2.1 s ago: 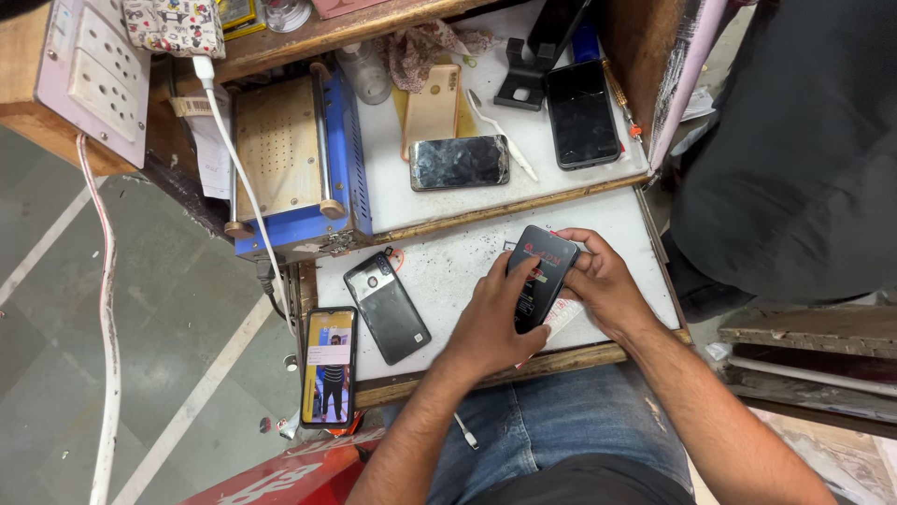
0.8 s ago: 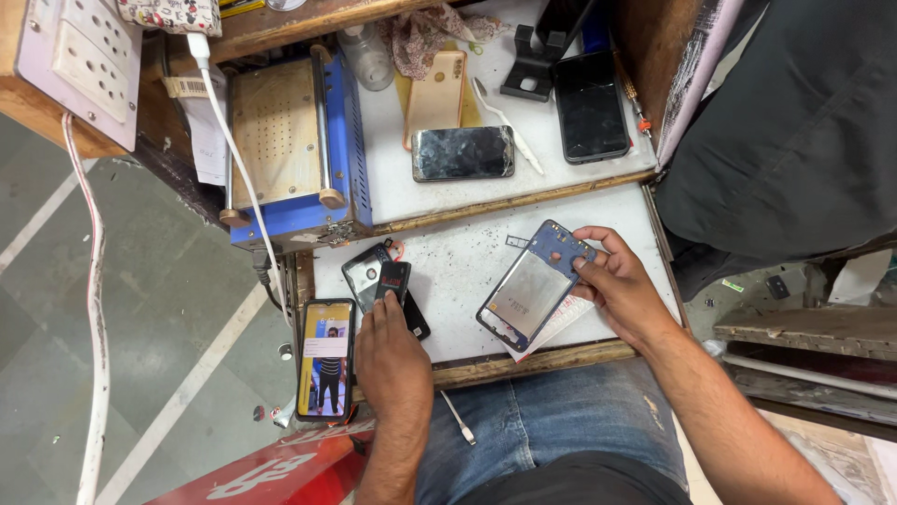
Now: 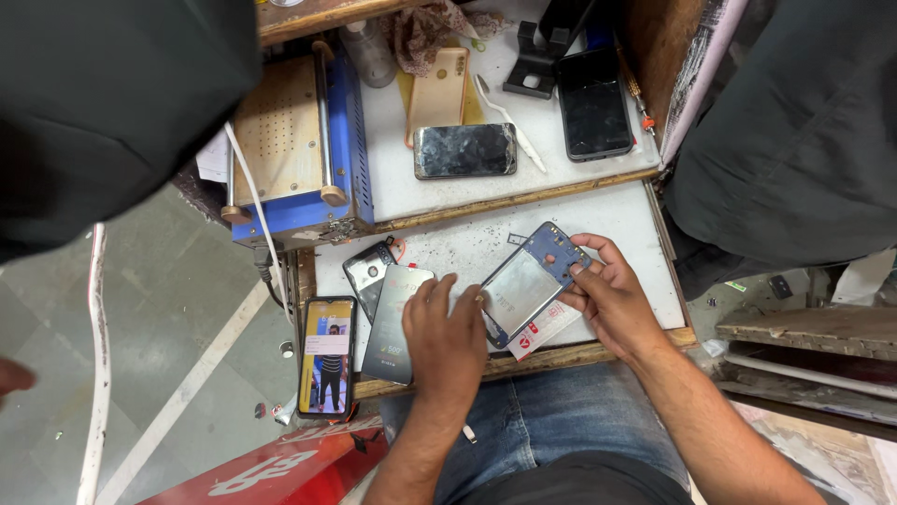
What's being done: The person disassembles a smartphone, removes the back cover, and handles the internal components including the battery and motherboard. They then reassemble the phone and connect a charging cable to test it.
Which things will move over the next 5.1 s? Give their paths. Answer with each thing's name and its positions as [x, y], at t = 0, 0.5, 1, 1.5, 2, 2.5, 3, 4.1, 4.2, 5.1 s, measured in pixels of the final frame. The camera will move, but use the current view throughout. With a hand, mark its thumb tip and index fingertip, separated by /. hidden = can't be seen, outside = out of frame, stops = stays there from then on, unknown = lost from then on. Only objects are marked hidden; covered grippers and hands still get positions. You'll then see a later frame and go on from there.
blue phone midframe with silver plate: [531, 285] [527, 278] [521, 277] [511, 281] [510, 285] [511, 281] [513, 275] [517, 271] [516, 271] [555, 273]
left hand: [475, 310]/[470, 288] [497, 297]/[496, 286] [508, 286]/[510, 262] [531, 280]/[526, 269] [543, 275]/[542, 264] [541, 274]/[546, 264] [530, 296]/[542, 284] [543, 295]/[548, 278] [546, 297]/[548, 280] [428, 344]/[394, 303]
right hand: [576, 268]/[571, 242] [568, 269]/[566, 244] [563, 274]/[563, 247] [557, 276]/[551, 264] [560, 269]/[548, 272] [565, 266]/[553, 270] [564, 276]/[553, 263] [561, 277]/[555, 256] [561, 276]/[555, 255] [610, 278]/[604, 253]

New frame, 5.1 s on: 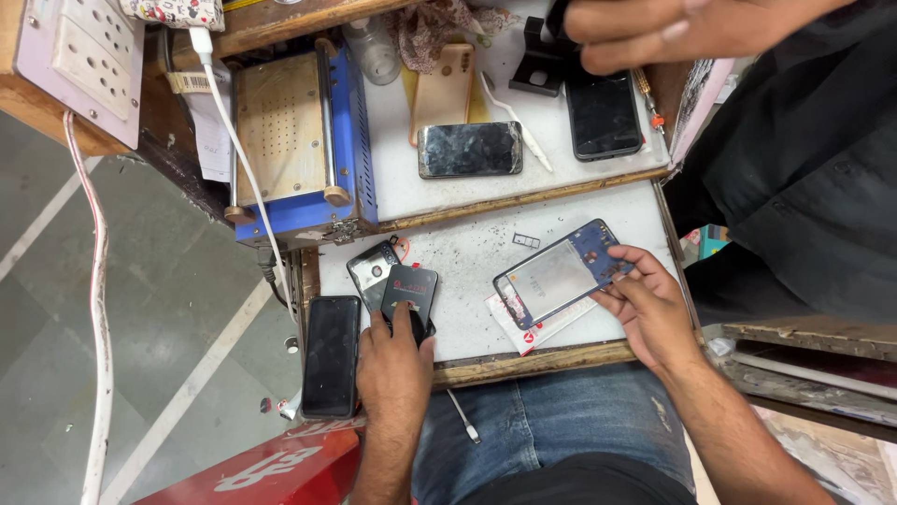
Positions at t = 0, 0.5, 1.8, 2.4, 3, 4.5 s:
blue phone midframe with silver plate: [561, 274] [592, 267] [614, 243] [613, 244] [620, 243] [619, 239]
phone body with screen, battery and motherboard: [402, 317] [383, 306] [536, 313] stops
left hand: [432, 345]/[398, 304] [380, 329]/[361, 307] [422, 252]/[394, 245] [432, 253]/[435, 241] [544, 283]/[542, 281] [569, 329]/[546, 284]
right hand: [617, 279]/[611, 254] [649, 271]/[642, 244] [675, 252]/[670, 226] [674, 252]/[669, 228] [681, 250]/[680, 228] [675, 253]/[673, 226]

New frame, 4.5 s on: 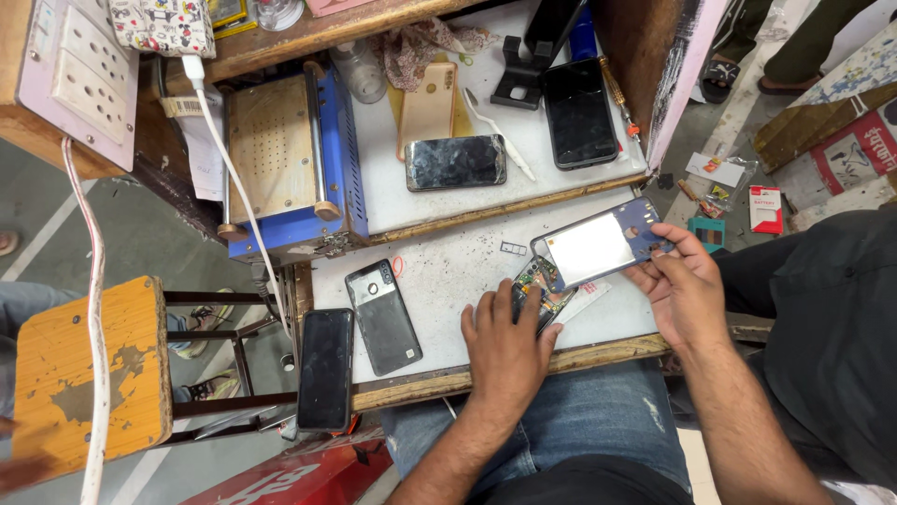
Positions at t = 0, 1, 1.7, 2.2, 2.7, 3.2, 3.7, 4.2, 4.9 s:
blue phone midframe with silver plate: [601, 244] [436, 291] stops
working smartphone in black case: [325, 369] [325, 369] [325, 369] [325, 369] [325, 369] [325, 369] [325, 369] [325, 368] [348, 366]
left hand: [557, 333]/[533, 289] [386, 308]/[389, 297] [506, 303]/[519, 278] [508, 302]/[519, 277] [506, 305]/[521, 280] [507, 310]/[523, 283] [411, 315]/[377, 289] [352, 366]/[297, 325] [318, 379]/[325, 349]
right hand: [655, 256]/[652, 229] [549, 299]/[544, 279] [543, 294]/[539, 283] [546, 290]/[534, 277] [549, 294]/[532, 280] [548, 298]/[537, 283] [562, 286]/[550, 270] [447, 389]/[425, 376] [372, 349]/[340, 369]

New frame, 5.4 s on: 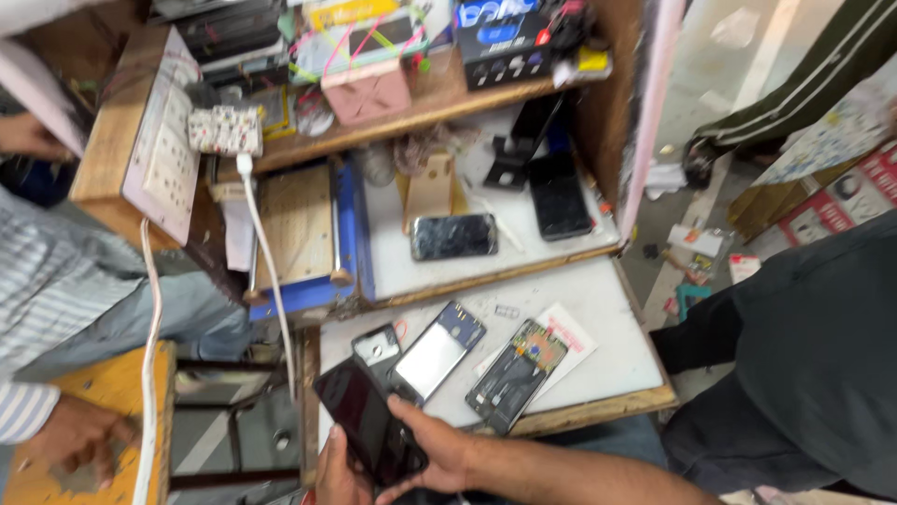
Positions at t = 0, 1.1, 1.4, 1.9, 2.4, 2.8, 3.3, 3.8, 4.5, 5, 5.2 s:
phone body with screen, battery and motherboard: [516, 376] [516, 376] [516, 376] [516, 376] [516, 376] [516, 376] [516, 376] [516, 376] [516, 376] [510, 362] [508, 359]
working smartphone in black case: [370, 424] [314, 404] [345, 395] [340, 398] [331, 400] [329, 400] [331, 403] [329, 403] [313, 403] [297, 398] [296, 399]
left hand: [332, 422]/[357, 398] [309, 436]/[308, 394] [344, 428]/[340, 384] [343, 429]/[327, 382] [336, 428]/[316, 387] [339, 427]/[315, 386] [337, 427]/[316, 388] [320, 420]/[310, 389] [318, 426]/[294, 386] [301, 420]/[278, 384] [286, 416]/[274, 385]
right hand: [386, 396]/[348, 437] [482, 367]/[450, 365] [446, 388]/[420, 371] [522, 344]/[499, 329] [621, 320]/[608, 302] [591, 486]/[575, 498] [717, 248]/[714, 279] [786, 116]/[787, 153] [527, 443]/[507, 415] [531, 388]/[523, 364] [530, 386]/[521, 361]

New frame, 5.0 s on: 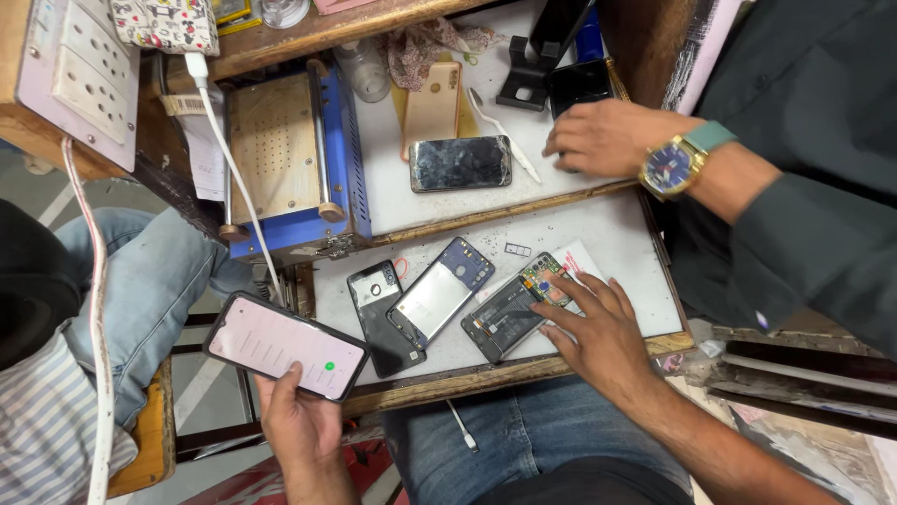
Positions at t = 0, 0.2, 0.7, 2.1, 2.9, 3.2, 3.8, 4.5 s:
working smartphone in black case: [287, 346] [287, 348] [281, 347] [281, 344] [286, 342] [286, 348] [334, 352] [335, 348]
left hand: [294, 368]/[267, 330] [277, 365]/[263, 330] [282, 369]/[259, 332] [293, 372]/[260, 328] [298, 368]/[268, 327] [275, 370]/[261, 336] [336, 358]/[295, 347] [355, 343]/[306, 322]
right hand: [543, 336]/[535, 310] [542, 333]/[534, 307] [544, 335]/[544, 292] [548, 336]/[549, 295] stops

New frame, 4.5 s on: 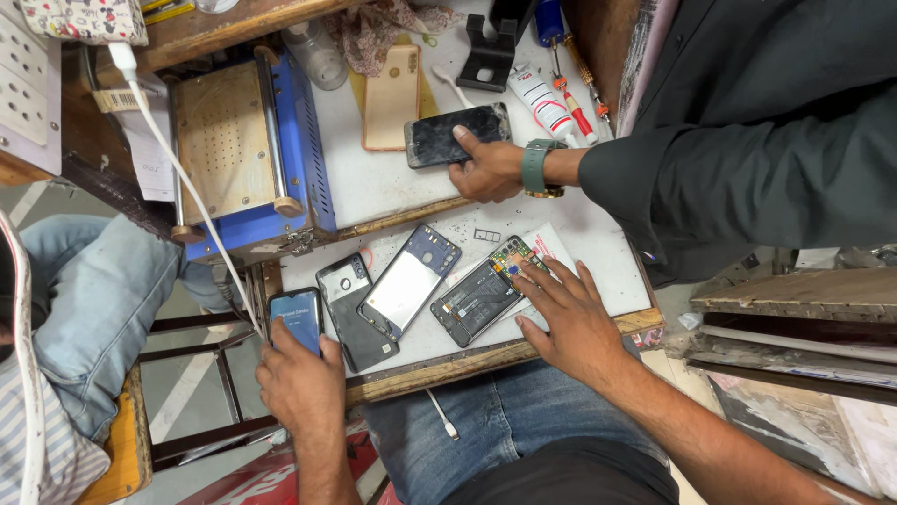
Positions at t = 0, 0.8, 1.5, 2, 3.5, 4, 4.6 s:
blue phone midframe with silver plate: [409, 282] [409, 282] [409, 282] [408, 278] [424, 284] [438, 295] [446, 295]
left hand: [325, 339]/[272, 322] [424, 371]/[413, 330] [415, 316]/[390, 275] [412, 322]/[382, 282] [417, 336]/[385, 296] [431, 348]/[401, 302] [431, 268]/[424, 260]
right hand: [523, 322]/[521, 280] [534, 312]/[524, 279] [538, 313]/[526, 281] [492, 297]/[482, 279] [452, 256]/[445, 210] [442, 258]/[440, 251] [441, 264]/[437, 259]

